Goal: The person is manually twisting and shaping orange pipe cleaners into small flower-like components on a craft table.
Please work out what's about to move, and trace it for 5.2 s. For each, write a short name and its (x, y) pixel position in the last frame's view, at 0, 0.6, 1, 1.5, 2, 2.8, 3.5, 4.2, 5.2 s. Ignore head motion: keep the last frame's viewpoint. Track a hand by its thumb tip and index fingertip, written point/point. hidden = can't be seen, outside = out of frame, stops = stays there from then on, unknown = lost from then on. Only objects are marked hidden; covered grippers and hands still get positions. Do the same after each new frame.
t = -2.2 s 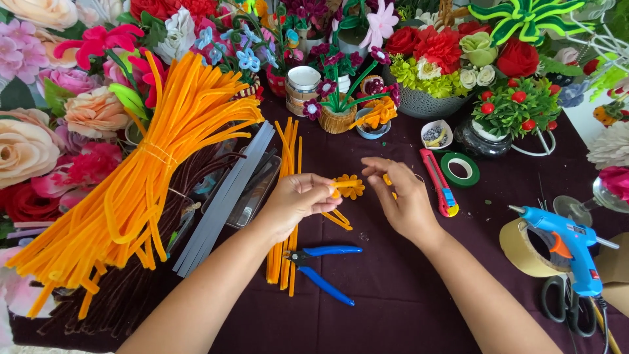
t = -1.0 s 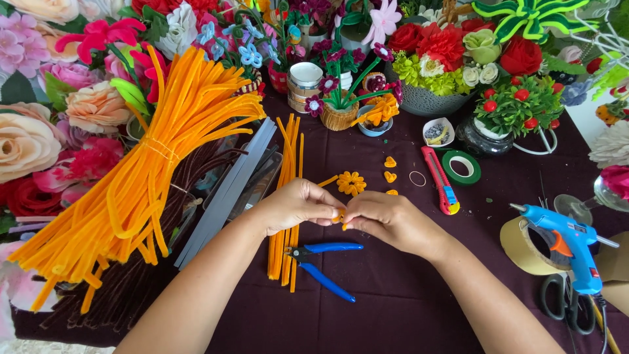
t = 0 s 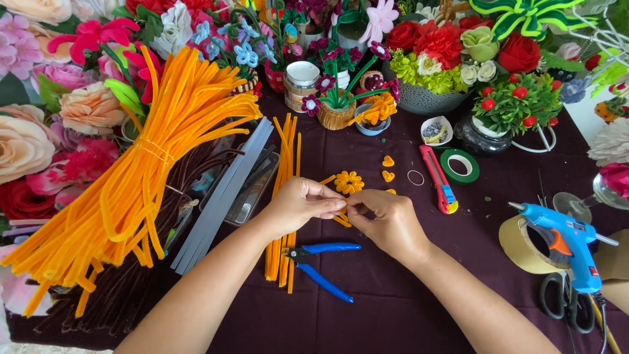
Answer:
short orange pipe cleaner piece: (345, 205) (346, 198) (348, 194) (347, 206) (349, 196) (350, 187) stops
left hand: (343, 207)/(347, 200) (341, 197)/(346, 191) (343, 192)/(349, 190) (344, 205)/(349, 204) (345, 196)/(351, 190) (343, 190)/(349, 184) (344, 191)/(350, 191) (349, 194)/(353, 195) (348, 194)/(351, 179)
right hand: (347, 206)/(344, 206) (348, 197)/(343, 198) (351, 192)/(349, 193) (355, 206)/(352, 207) (351, 195)/(353, 196) (351, 194)/(353, 194) (351, 187)/(348, 188) (355, 188)/(349, 189) (354, 191)/(350, 195)

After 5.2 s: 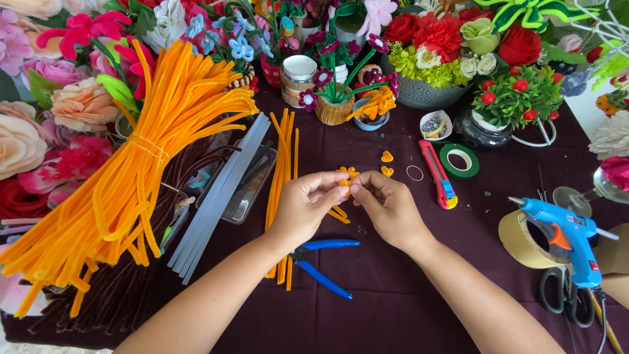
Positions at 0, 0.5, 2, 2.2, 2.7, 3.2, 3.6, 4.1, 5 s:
short orange pipe cleaner piece: (338, 209) (338, 209) (333, 185) (336, 189) (339, 185) (340, 180) (337, 183) (336, 183) (341, 179)
left hand: (346, 190)/(348, 174) (342, 188)/(332, 162) (333, 172)/(333, 171) (336, 180)/(337, 175) (340, 186)/(339, 176) (341, 187)/(342, 175) (338, 182)/(341, 176) (339, 181)/(339, 174) (339, 185)/(341, 168)
right hand: (352, 186)/(347, 191) (346, 185)/(342, 182) (351, 186)/(340, 180) (342, 195)/(335, 193) (337, 193)/(337, 195) (338, 191)/(339, 193) (333, 193)/(334, 192) (337, 193)/(333, 201) (338, 192)/(336, 188)

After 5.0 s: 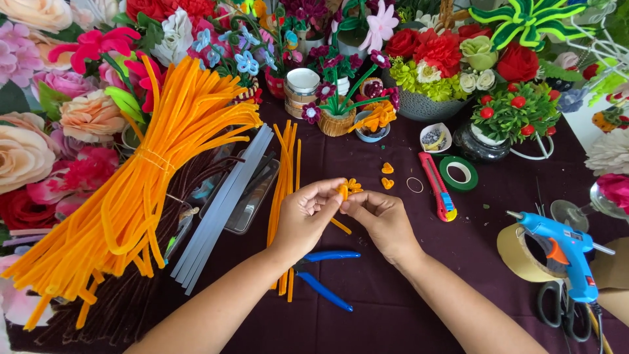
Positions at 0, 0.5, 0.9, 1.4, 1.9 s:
left hand: (340, 198)/(343, 181) (345, 207)/(343, 197) (333, 196)/(334, 193) (341, 195)/(344, 190) (337, 193)/(341, 185)
right hand: (339, 204)/(338, 201) (342, 211)/(344, 204) (348, 203)/(350, 198) (352, 196)/(348, 190) (349, 198)/(340, 200)

